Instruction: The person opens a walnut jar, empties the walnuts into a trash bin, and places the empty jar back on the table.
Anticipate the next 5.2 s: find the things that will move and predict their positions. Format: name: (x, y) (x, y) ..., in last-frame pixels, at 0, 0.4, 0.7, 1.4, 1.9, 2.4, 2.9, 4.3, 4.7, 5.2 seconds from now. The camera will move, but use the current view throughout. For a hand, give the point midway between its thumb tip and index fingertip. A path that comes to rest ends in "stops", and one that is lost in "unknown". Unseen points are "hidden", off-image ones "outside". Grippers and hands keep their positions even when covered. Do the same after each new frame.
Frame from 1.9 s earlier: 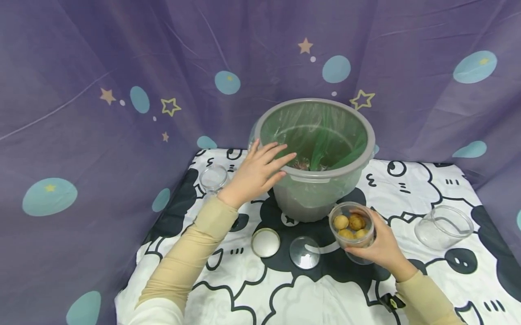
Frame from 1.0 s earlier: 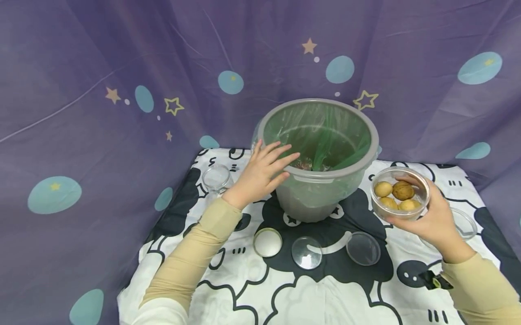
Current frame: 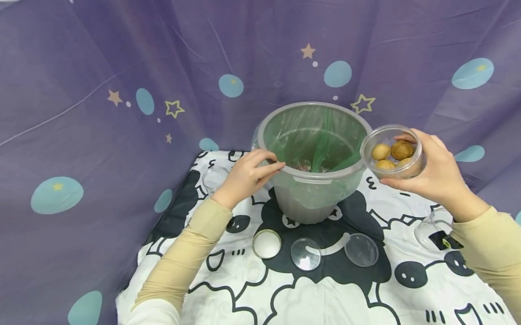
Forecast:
clear plastic jar: (393, 153) (383, 138) (374, 134) (366, 126) (359, 125) (358, 126) (354, 127) (373, 134) (386, 136) (403, 147)
bunch of brown walnuts: (392, 155) (383, 139) (380, 137) (370, 136) (360, 136) (352, 138) (335, 142) hidden hidden hidden
right hand: (385, 160) (377, 143) (371, 138) (363, 127) (355, 126) (352, 129) (349, 129) (371, 135) (383, 138) (398, 149)

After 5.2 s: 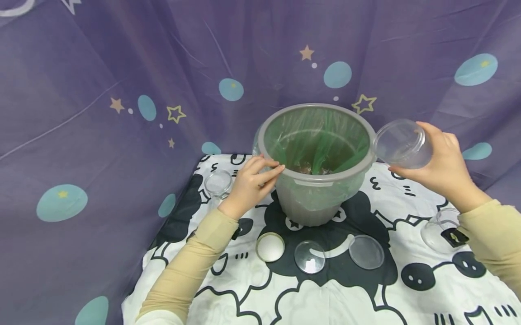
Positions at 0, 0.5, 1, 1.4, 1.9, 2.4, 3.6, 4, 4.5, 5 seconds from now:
clear plastic jar: (405, 145) (408, 157) (401, 179) (395, 187) (391, 196) (389, 198) (392, 205) stops
right hand: (400, 148) (404, 159) (398, 176) (392, 184) (388, 193) (386, 196) (390, 206) (393, 209) (393, 206) (395, 195)

